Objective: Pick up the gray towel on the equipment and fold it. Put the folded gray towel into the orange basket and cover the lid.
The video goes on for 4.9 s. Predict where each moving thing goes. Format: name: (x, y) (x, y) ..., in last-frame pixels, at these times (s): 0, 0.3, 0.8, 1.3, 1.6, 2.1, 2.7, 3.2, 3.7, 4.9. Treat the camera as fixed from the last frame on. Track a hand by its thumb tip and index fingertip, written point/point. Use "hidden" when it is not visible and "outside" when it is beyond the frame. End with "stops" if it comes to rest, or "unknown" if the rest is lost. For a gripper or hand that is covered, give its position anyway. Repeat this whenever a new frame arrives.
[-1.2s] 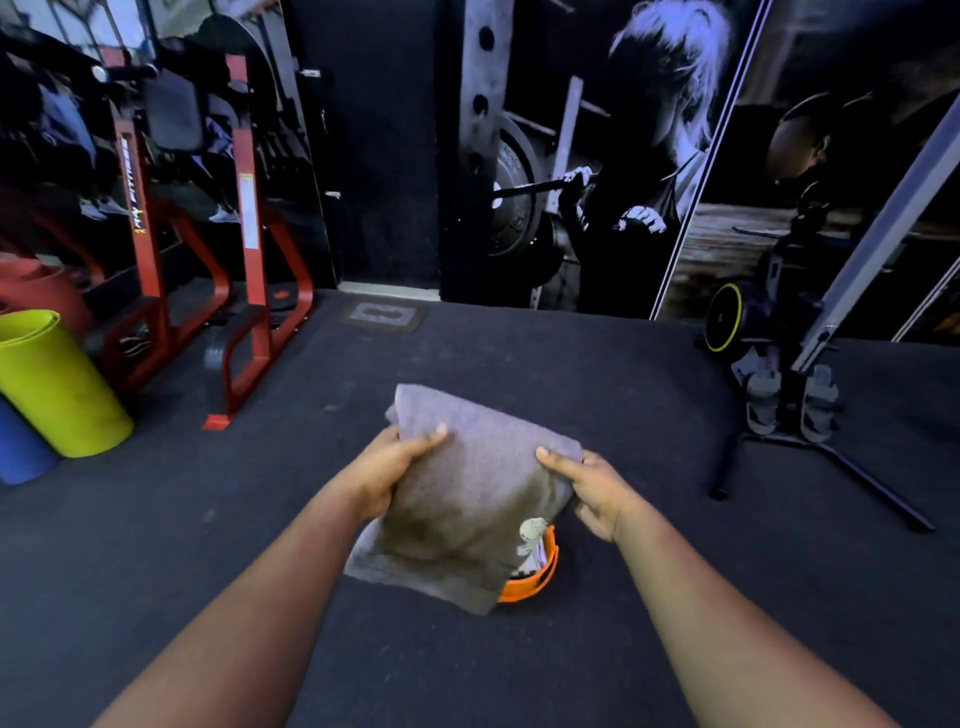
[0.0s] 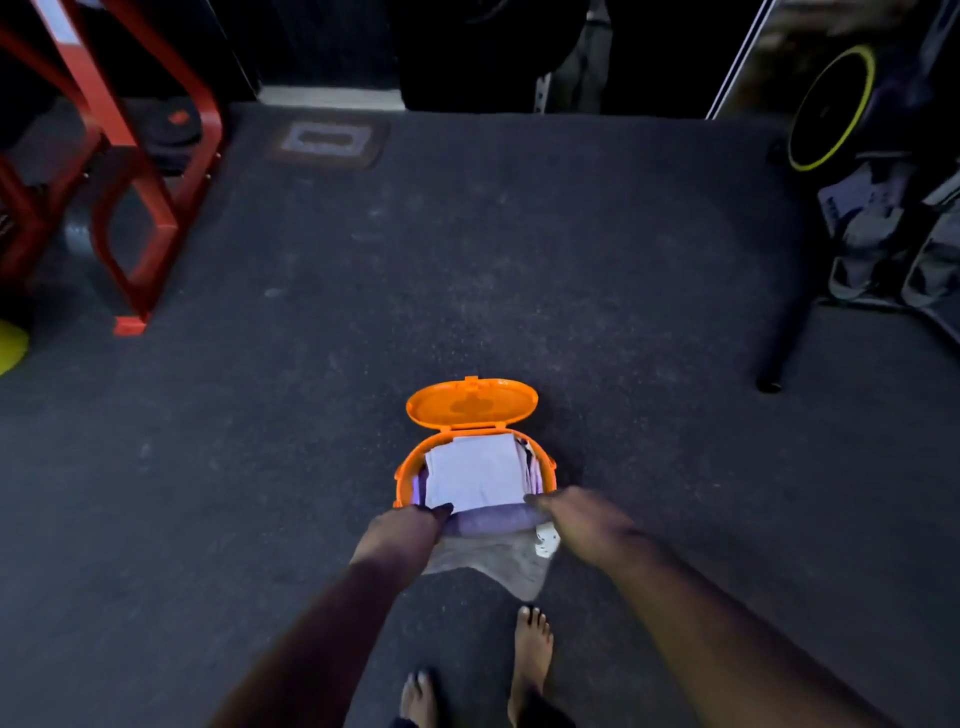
folded gray towel: (492, 543) (482, 456) (484, 477) (484, 477) (479, 479) (480, 480) (470, 480) (470, 480) (470, 480) hidden
orange basket lid: (473, 402) (473, 402) (473, 402) (473, 402) (473, 402) (473, 402) (473, 402) (472, 403) (475, 374) hidden
left hand: (436, 523)/(448, 504) (444, 454)/(452, 439) (449, 531)/(459, 514) (477, 493)/(463, 466) (476, 497)/(464, 471) (477, 497)/(466, 470) (449, 444)/(438, 437) unknown
right hand: (530, 504)/(534, 508) (520, 442)/(510, 431) (521, 526)/(514, 521) (488, 489)/(497, 461) (486, 494)/(495, 465) (486, 492)/(493, 463) (472, 433)/(482, 431) (453, 405)/(463, 410) (451, 348)/(455, 366) unknown

